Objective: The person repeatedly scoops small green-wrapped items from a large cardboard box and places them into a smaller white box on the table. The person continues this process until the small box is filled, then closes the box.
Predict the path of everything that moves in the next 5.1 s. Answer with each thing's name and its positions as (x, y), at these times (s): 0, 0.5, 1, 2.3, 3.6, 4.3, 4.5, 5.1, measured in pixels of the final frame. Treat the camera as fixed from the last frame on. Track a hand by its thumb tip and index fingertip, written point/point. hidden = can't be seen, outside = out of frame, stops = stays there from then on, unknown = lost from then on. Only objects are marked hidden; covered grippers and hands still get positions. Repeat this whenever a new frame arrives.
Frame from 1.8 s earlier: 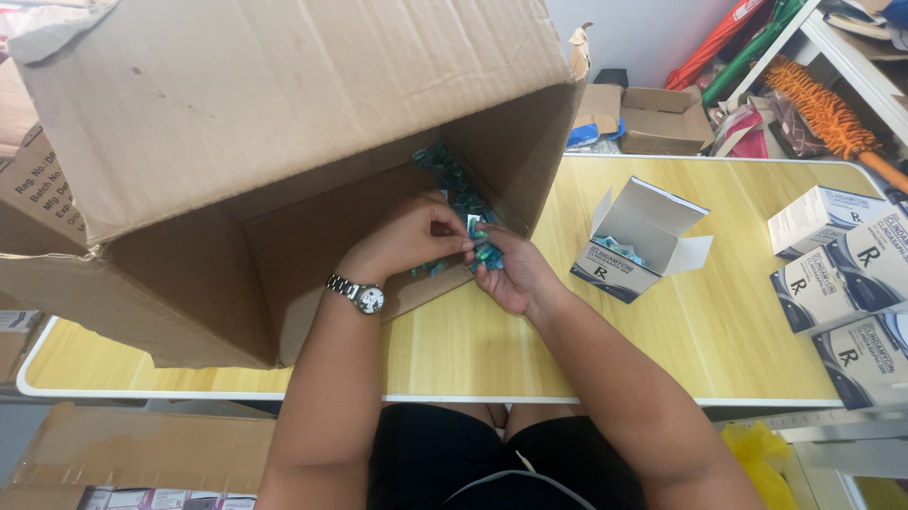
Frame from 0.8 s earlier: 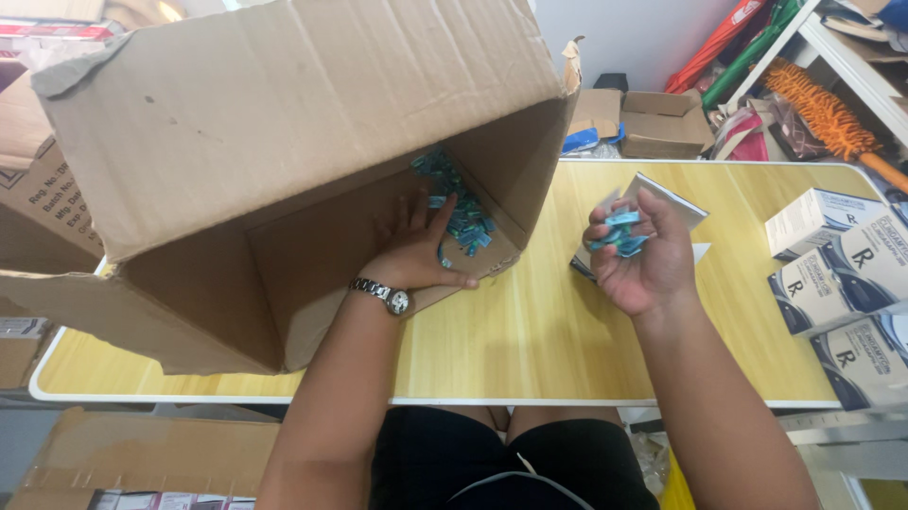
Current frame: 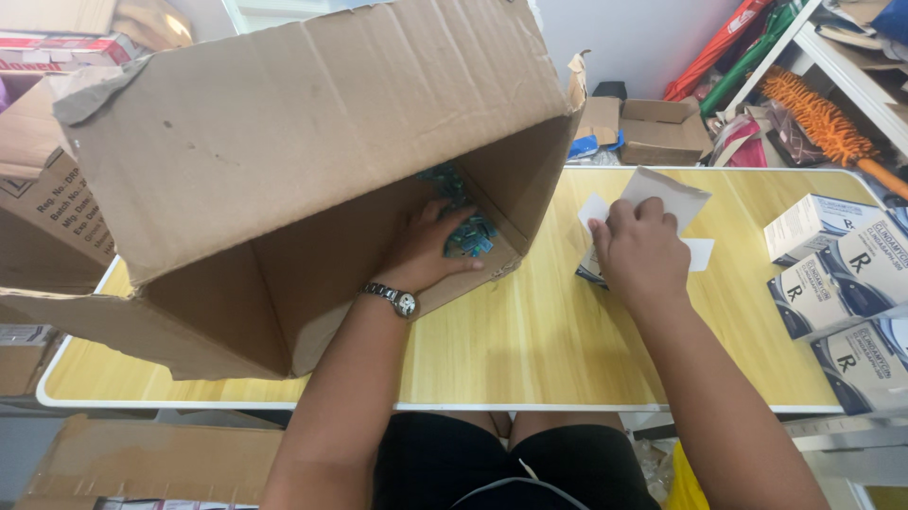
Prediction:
left hand: (479, 269)/(469, 209) (396, 188)/(401, 178) (384, 197)/(382, 188) (371, 192)/(377, 185) (376, 195)/(385, 187) (466, 230)/(463, 215) (448, 248)/(452, 227) (429, 215)/(428, 204)
right hand: (592, 223)/(618, 220) (451, 234)/(438, 206) (406, 188)/(407, 163) (415, 223)/(421, 199) (421, 232)/(421, 226) (479, 260)/(468, 235) (476, 241)/(467, 219) (475, 223)/(465, 207)

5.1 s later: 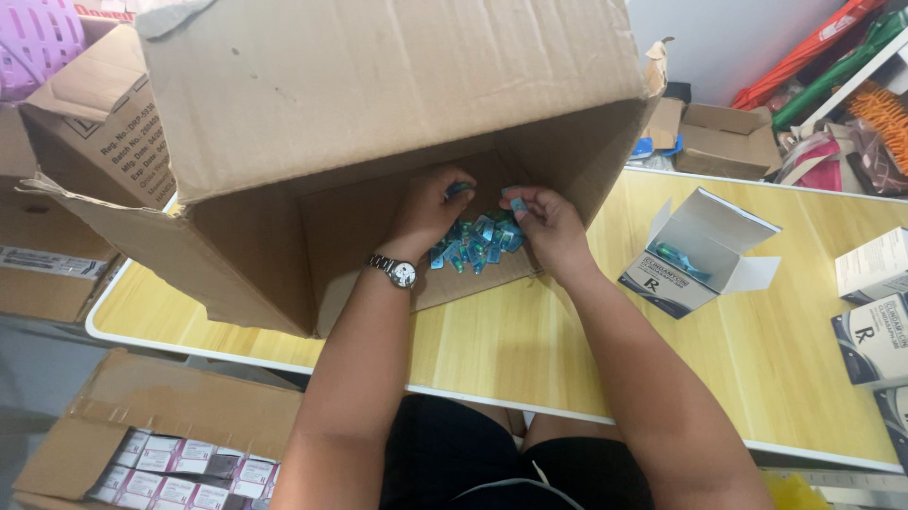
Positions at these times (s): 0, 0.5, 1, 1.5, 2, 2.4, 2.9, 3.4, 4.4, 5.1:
handful of green-wrapped items: (518, 207) (517, 226) (521, 224) (526, 221) (528, 222) (527, 222) (522, 223) stops
left hand: (470, 195)/(470, 184) (486, 192)/(498, 178) (495, 197)/(521, 166) (451, 211)/(443, 192) (453, 223)/(451, 203) (470, 195)/(469, 185) (468, 237)/(463, 221) (479, 201)/(487, 188) (485, 203)/(490, 198) (493, 202)/(489, 194)
right hand: (516, 208)/(508, 191) (519, 203)/(503, 204) (536, 190)/(512, 204) stops

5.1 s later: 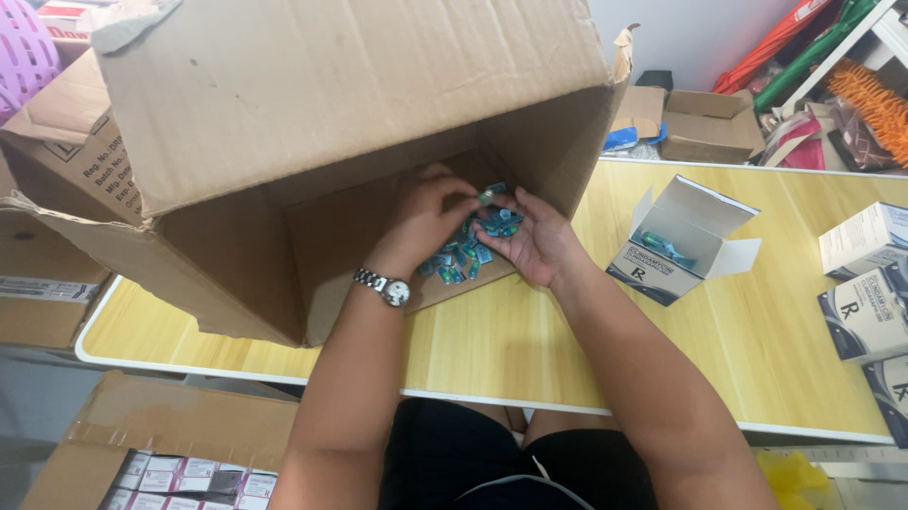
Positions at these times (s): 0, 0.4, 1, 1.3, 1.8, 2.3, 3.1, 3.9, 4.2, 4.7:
left hand: (475, 202)/(471, 194) (422, 226)/(424, 220) (459, 204)/(464, 195) (429, 243)/(426, 231) (485, 204)/(485, 173) (416, 219)/(419, 211) (416, 245)/(422, 232) (440, 227)/(440, 219) (485, 209)/(487, 186) (430, 229)/(433, 224)

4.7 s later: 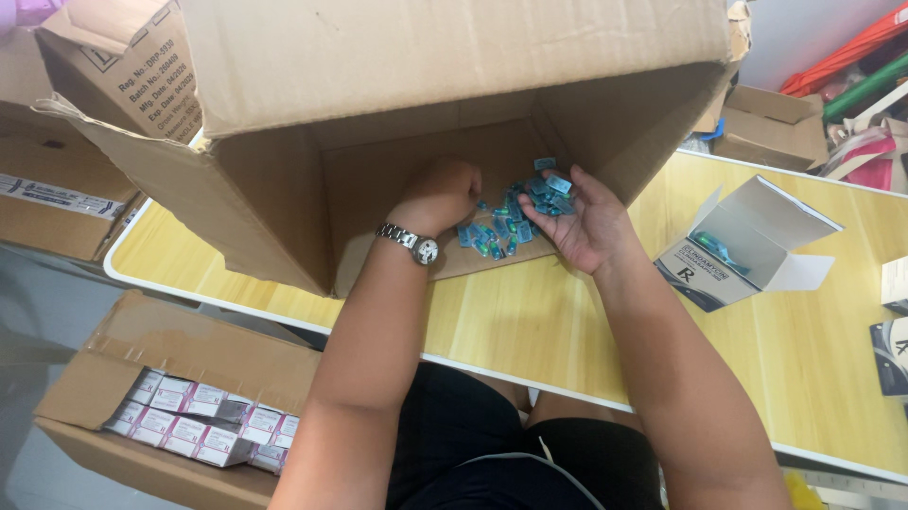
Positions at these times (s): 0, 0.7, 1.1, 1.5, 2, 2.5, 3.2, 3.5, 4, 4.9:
handful of green-wrapped items: (550, 195) (548, 196) (552, 199) (549, 200) (548, 200) (556, 203) (552, 200) (549, 206) (552, 202) (563, 210)
left hand: (470, 201)/(473, 197) (524, 177)/(529, 166) (474, 237)/(465, 203) (476, 198)/(479, 189) (479, 204)/(481, 195) (546, 185)/(553, 160) (494, 181)/(492, 174) (545, 183)/(547, 169) (478, 234)/(479, 226) (513, 155)/(512, 146)
right hand: (576, 166)/(547, 177) (575, 167)/(546, 174) (578, 168)/(546, 179) (577, 169)/(544, 179) (575, 169)/(543, 179) (583, 166)/(545, 174) (581, 168)/(544, 179) (579, 169)/(537, 178) (586, 166)/(543, 178) (574, 181)/(565, 183)

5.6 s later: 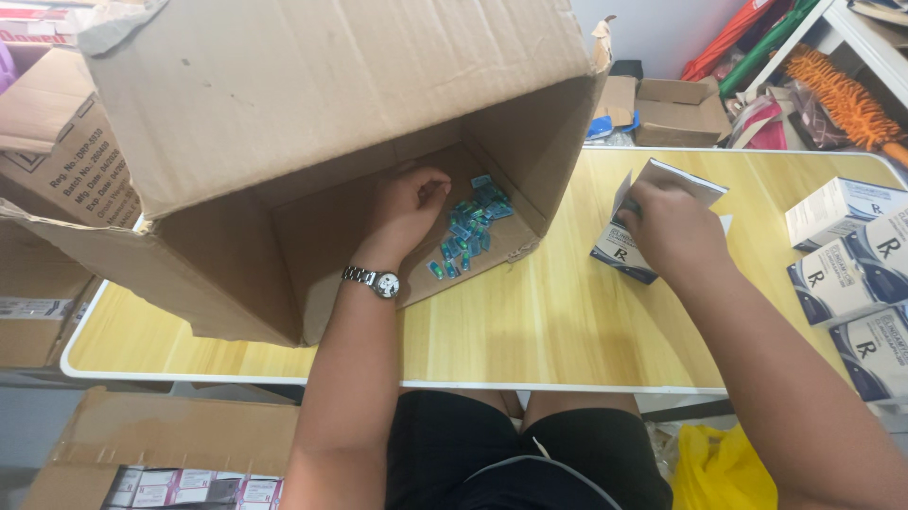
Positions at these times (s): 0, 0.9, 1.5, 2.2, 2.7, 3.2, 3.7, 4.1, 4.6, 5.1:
handful of green-wrapped items: hidden hidden hidden (499, 194) (487, 221) (491, 211) (488, 211) (492, 209) (483, 211) (477, 211)
left hand: (446, 188)/(448, 179) (456, 285)/(448, 200) (454, 231)/(447, 194) (459, 233)/(457, 214) (450, 208)/(445, 199) (451, 190)/(449, 186) (453, 201)/(453, 193) (455, 211)/(446, 209) (420, 211)/(427, 202) (463, 193)/(468, 170)
right hand: (624, 219)/(634, 204) (454, 205)/(451, 163) (486, 213)/(473, 194) (498, 179)/(487, 171) (482, 216)/(482, 213) (499, 175)/(476, 187) (505, 171)/(476, 185) (507, 172)/(480, 181) (504, 173)/(473, 188) (501, 172)/(467, 188)

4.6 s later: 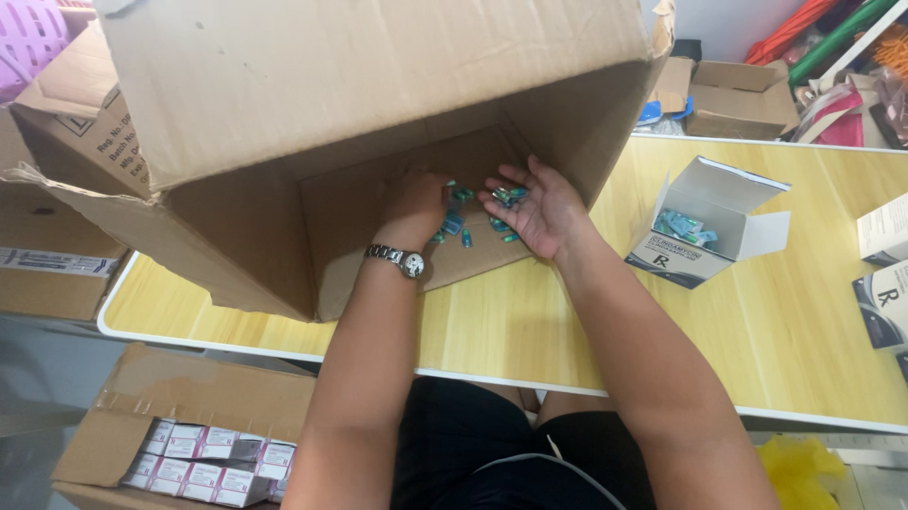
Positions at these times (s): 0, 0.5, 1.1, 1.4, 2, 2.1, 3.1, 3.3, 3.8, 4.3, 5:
handful of green-wrapped items: (509, 195) (502, 195) (516, 182) (721, 210) hidden hidden hidden hidden hidden hidden hidden
handful of green-wrapped items: hidden hidden hidden hidden hidden hidden hidden hidden (527, 195) (523, 197) (508, 198)
left hand: (444, 192)/(451, 183) (487, 175)/(495, 151) (488, 225)/(456, 174) (521, 260)/(514, 178) (478, 210)/(481, 197) (478, 208)/(480, 193) (463, 219)/(458, 205) (462, 218)/(460, 205) (466, 209)/(461, 199) (484, 185)/(491, 169) (488, 192)/(488, 176)
right hand: (534, 157)/(501, 171) (531, 155)/(494, 170) (509, 186)/(504, 164) (696, 211)/(700, 193) (602, 223)/(602, 209) (548, 229)/(546, 206) (512, 184)/(504, 181) (512, 190)/(504, 185) (540, 168)/(517, 169) (543, 162)/(511, 166) (535, 164)/(502, 170)

